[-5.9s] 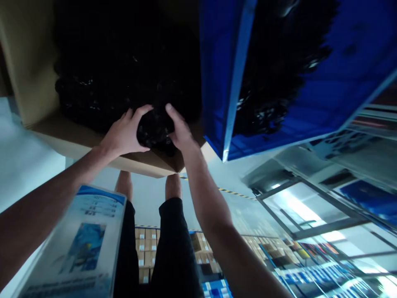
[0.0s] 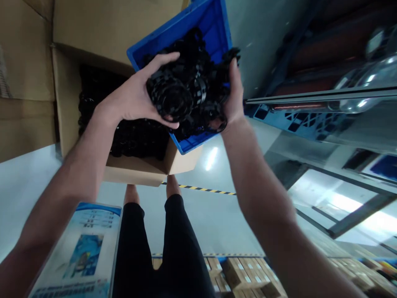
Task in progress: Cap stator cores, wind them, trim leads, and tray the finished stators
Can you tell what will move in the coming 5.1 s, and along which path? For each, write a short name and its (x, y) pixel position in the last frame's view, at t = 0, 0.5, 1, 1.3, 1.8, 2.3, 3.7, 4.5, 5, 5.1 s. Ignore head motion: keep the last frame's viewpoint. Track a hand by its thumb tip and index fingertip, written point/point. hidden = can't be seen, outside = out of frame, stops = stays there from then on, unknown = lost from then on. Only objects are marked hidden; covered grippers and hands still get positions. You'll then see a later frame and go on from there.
handful of black plastic caps: (189, 93) (187, 60) (192, 67) hidden hidden hidden hidden hidden hidden hidden
left hand: (176, 123)/(183, 55) (177, 89)/(171, 42) unknown
right hand: (227, 53)/(191, 76) (185, 55)/(202, 43) (188, 68)/(195, 46) (211, 104)/(214, 87) (220, 123)/(227, 110) (218, 121)/(212, 113) (160, 156)/(161, 155) (111, 130)/(118, 127) (97, 121)/(105, 121) (98, 124)/(107, 123)

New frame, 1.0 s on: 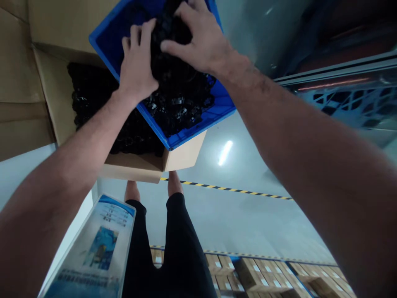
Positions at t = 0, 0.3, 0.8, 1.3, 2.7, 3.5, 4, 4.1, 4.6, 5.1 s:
right hand: (162, 49)/(169, 22) (197, 91)/(198, 70) (212, 113)/(218, 97) (209, 111)/(201, 101) (155, 153)/(157, 152) (108, 128)/(115, 124) (93, 120)/(103, 120) (95, 122)/(105, 122) (99, 133)/(107, 126) (96, 143)/(102, 132)

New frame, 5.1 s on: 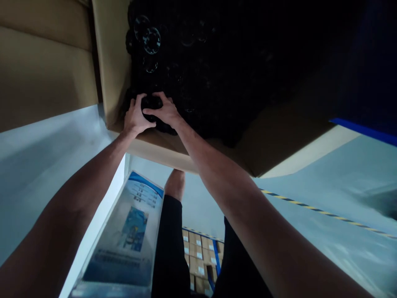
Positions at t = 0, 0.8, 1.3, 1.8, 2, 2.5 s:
blue plastic tray of black parts: (372, 74) (372, 74) (372, 74) (372, 74) (372, 74) outside

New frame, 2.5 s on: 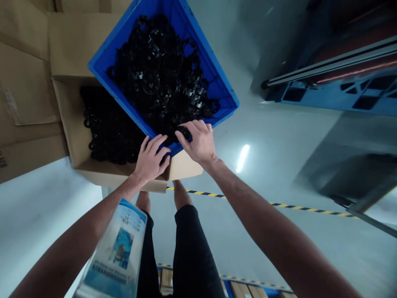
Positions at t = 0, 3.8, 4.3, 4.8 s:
blue plastic tray of black parts: (163, 74) hidden hidden outside

